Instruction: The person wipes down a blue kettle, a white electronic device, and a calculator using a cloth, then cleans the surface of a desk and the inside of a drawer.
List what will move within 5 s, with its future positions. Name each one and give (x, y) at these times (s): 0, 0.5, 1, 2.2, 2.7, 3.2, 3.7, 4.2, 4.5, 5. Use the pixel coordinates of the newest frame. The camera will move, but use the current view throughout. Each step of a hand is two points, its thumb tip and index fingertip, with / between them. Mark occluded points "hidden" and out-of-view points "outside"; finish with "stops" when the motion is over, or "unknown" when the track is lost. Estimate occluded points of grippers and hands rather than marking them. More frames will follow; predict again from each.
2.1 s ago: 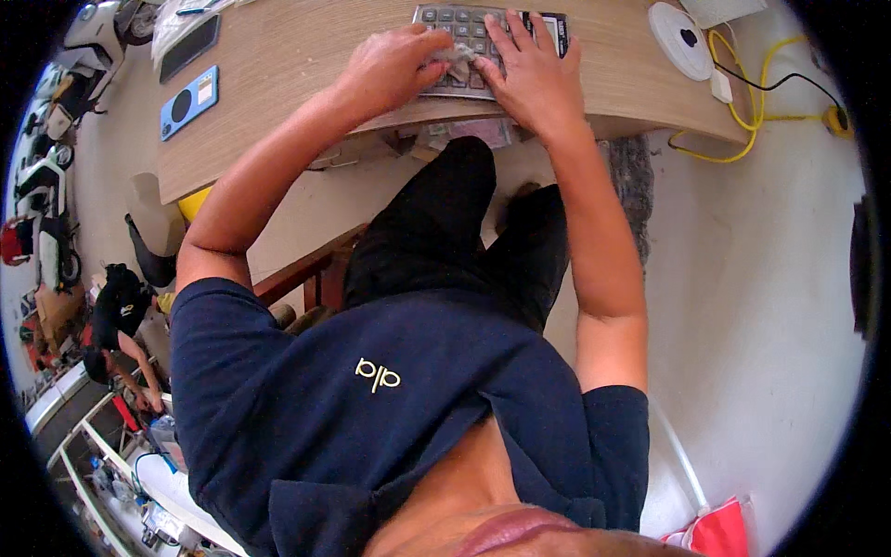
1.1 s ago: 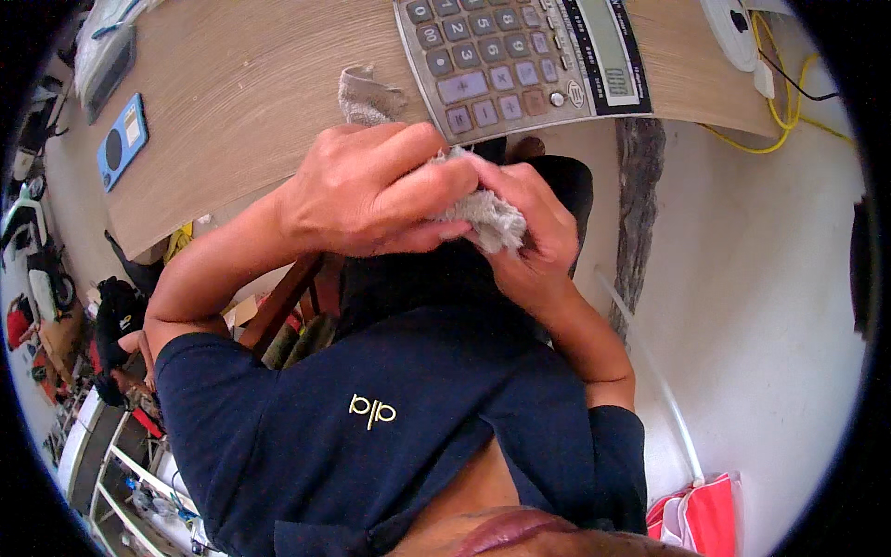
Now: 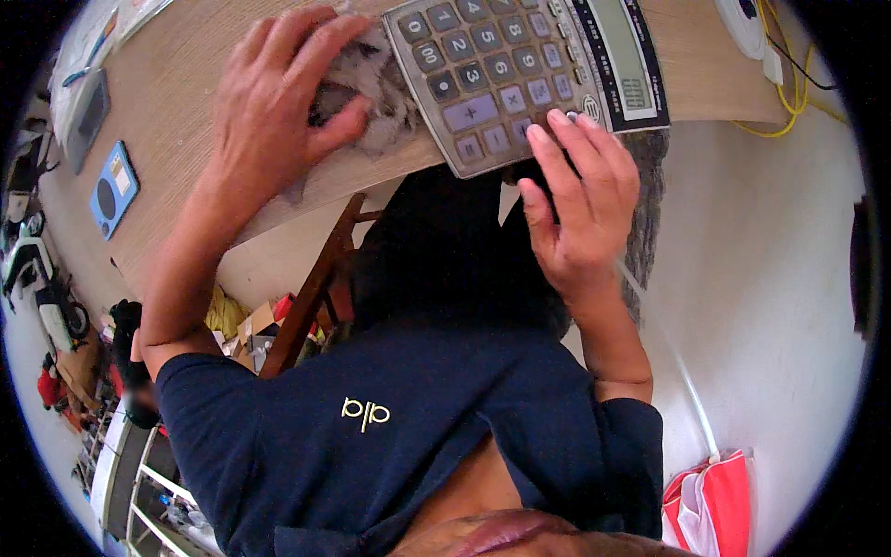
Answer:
grey desktop calculator: (523, 75) (531, 61) (533, 80) (541, 53) (536, 57) (538, 57) (538, 57) (538, 57) (541, 56) (536, 63)
grey cleaning cloth: (355, 97) (388, 55) (397, 79) (435, 90) (468, 71) (438, 48) (457, 35) (410, 44) (406, 39) (399, 33)
left hand: (332, 82)/(369, 18) (389, 30)/outside (403, 59)/(430, 35) (524, 67)/(551, 51) (510, 12)/outside outside outside (525, 102)/(572, 88) (542, 70)/(580, 64) (554, 31)/(569, 17)
right hand: (534, 174)/(532, 135) (522, 171)/(518, 136) (526, 158)/(587, 106) (513, 149)/(570, 95) (525, 142)/(572, 94) (558, 150)/(560, 104) (558, 154)/(560, 103) (618, 140)/(655, 119) (628, 106)/(650, 80) (626, 100)/(642, 79)

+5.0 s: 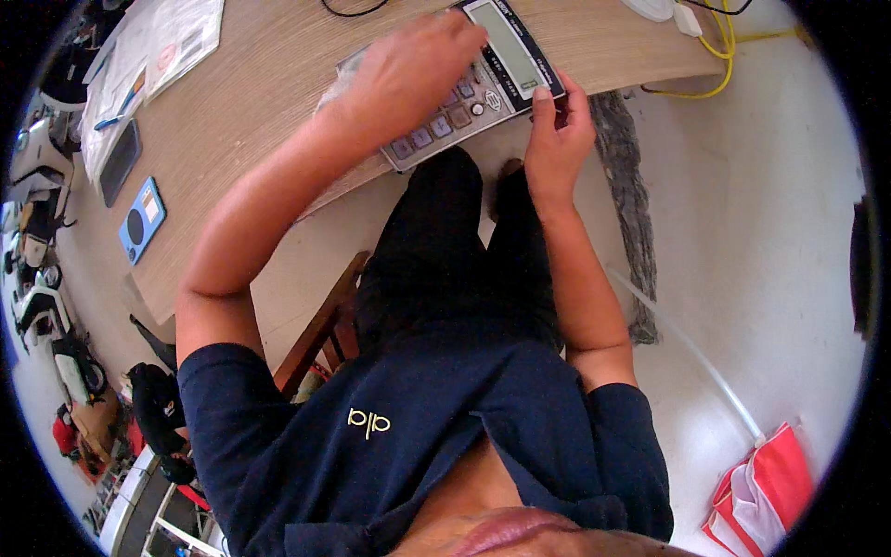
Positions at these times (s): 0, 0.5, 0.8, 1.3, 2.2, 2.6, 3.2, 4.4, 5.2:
grey desktop calculator: (452, 84) (433, 62) (442, 73) (436, 82) (414, 55) (414, 55) (420, 62) (423, 61) hidden
grey cleaning cloth: (348, 84) (337, 85) (330, 85) (326, 114) (356, 123) (496, 146) (386, 58) hidden (465, 88)
left hand: (456, 54)/(464, 40) (417, 15)/(415, 4) (434, 65)/(442, 48) (420, 131)/(443, 108) (367, 131)/(376, 93) (345, 107)/(332, 49) (371, 134)/(331, 26) (367, 130)/(307, 23) unknown
right hand: (532, 88)/(546, 70) (523, 85)/(534, 69) (525, 83)/(535, 68) (527, 77)/(536, 62) (447, 160)/(463, 127) (519, 118)/(532, 83) (382, 97)/(378, 72) (333, 21)/(332, 6) (398, 9)/outside

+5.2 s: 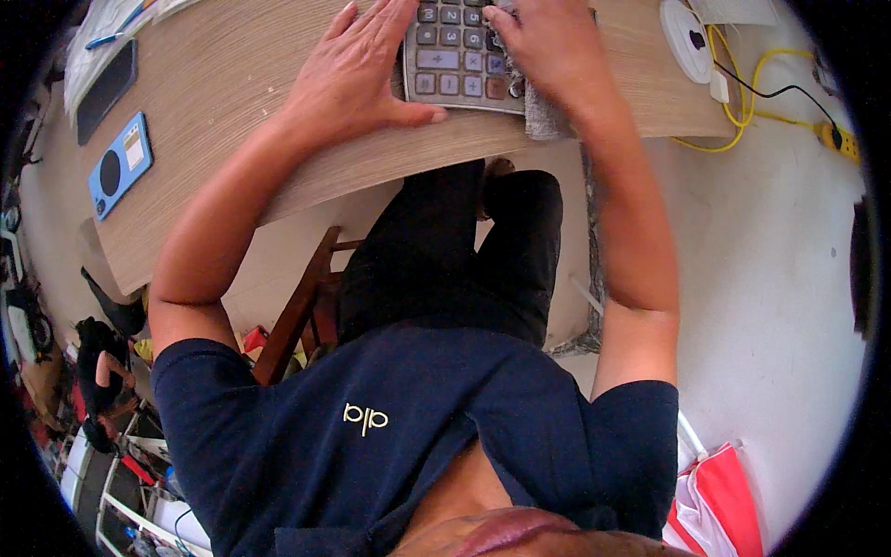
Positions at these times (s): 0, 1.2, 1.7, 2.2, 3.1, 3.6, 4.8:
grey desktop calculator: hidden (489, 60) (524, 52) (531, 56) (528, 52) (534, 57) (536, 51)
grey cleaning cloth: (543, 104) (446, 44) (482, 48) (491, 48) (537, 78) (546, 81) (662, 207)
right hand: (508, 3)/outside (428, 35)/(428, 24) (475, 50)/(477, 36) (485, 52)/(477, 29) (533, 80)/(538, 64) (543, 72)/(546, 66) (695, 208)/(681, 181)

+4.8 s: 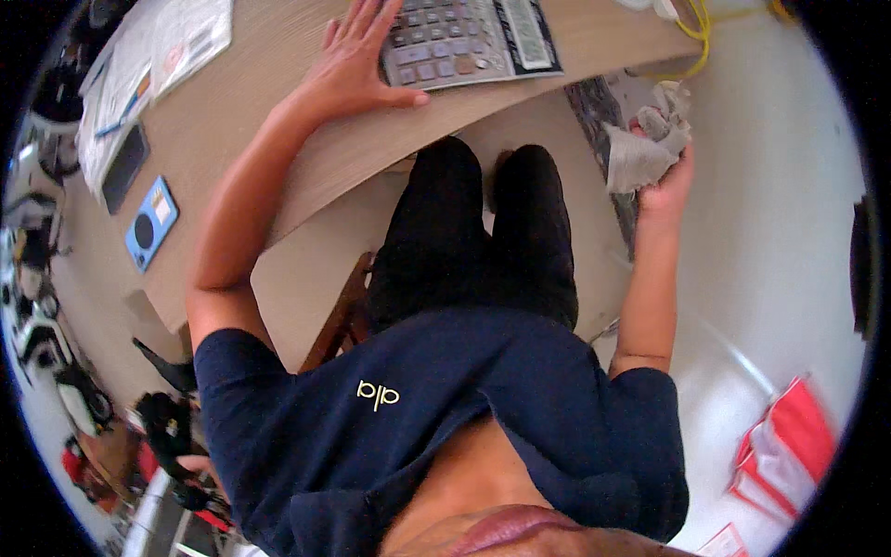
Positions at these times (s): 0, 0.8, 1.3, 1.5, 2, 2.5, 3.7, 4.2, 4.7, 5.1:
grey desktop calculator: (466, 35) outside outside stops
grey cleaning cloth: (649, 139) (535, 195) (555, 145) (553, 124) (576, 95) (558, 58) (569, 53) (565, 75) (559, 78) (515, 95)
left hand: (417, 99)/outside (540, 12)/outside (551, 179)/(561, 143) (542, 145)/(537, 116) (556, 86)/(588, 61) (531, 87)/(561, 59) (505, 88)/(555, 58) (496, 90)/(552, 58) (413, 105)/(477, 61) (412, 105)/(492, 60)
right hand: (680, 129)/(658, 108) (570, 181)/(549, 162) (577, 161)/(551, 140) (564, 150)/(552, 122) (578, 97)/(573, 90) (536, 54)/(548, 52) (570, 58)/(569, 53) (567, 70)/(564, 71) (548, 70)/(551, 70) (514, 89)/(511, 92)

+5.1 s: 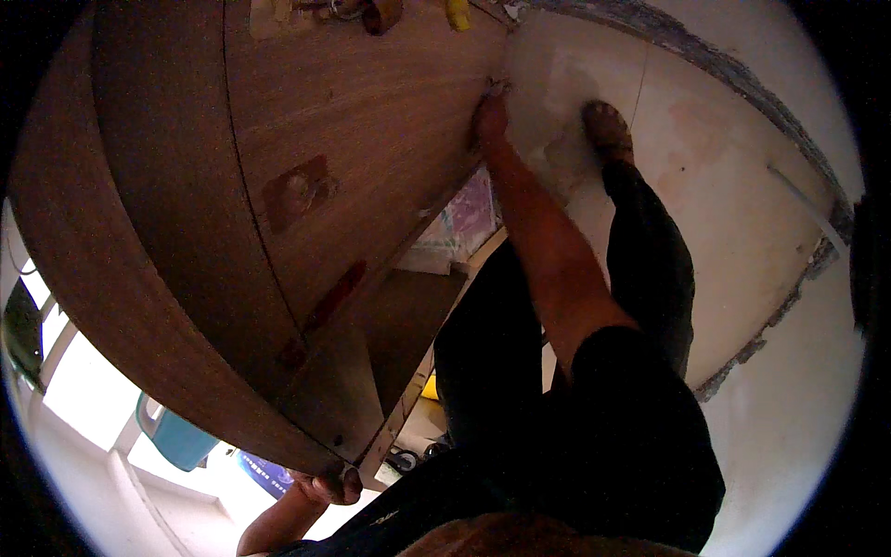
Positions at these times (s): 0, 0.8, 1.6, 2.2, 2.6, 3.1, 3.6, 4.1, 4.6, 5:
grey cleaning cloth: (494, 92) (422, 85) (386, 98) (379, 63) (379, 107) (403, 56) (398, 50) (362, 47) (354, 59) (341, 52)
left hand: (340, 471)/(314, 476) (345, 469)/(313, 473) (348, 450)/(322, 444) unknown
right hand: (482, 94)/(489, 90) (416, 124)/(429, 96) (404, 136)/(380, 112) (403, 107)/(381, 78) (401, 122)/(385, 90) (409, 95)/(406, 66) (386, 64)/(406, 27) (351, 59)/(366, 35) (351, 59)/(363, 23) (343, 64)/(358, 31)

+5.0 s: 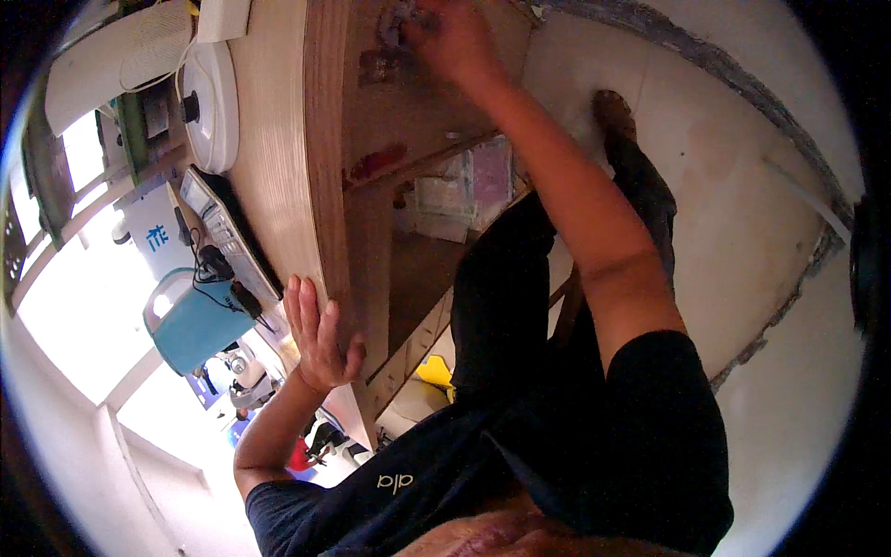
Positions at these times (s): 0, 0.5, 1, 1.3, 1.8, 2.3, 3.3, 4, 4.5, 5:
grey cleaning cloth: (398, 22) (445, 24) (373, 122) (474, 86) (510, 116) (465, 143) (382, 167) (409, 100) (489, 16) hidden
left hand: (351, 334)/(330, 300) (349, 332)/(330, 297) (350, 333)/(325, 300) (347, 344)/(320, 313) (329, 389)/(317, 386) (347, 343)/(321, 310) (346, 326)/(328, 290) unknown
right hand: (399, 29)/(411, 10) (433, 23)/(447, 12) (378, 164)/(377, 133) (460, 103)/(464, 87) (490, 119)/(499, 113) (459, 145)/(461, 136) (395, 216)/(378, 190) (406, 146)/(401, 125) (489, 46)/(488, 39) (511, 105)/(514, 95)

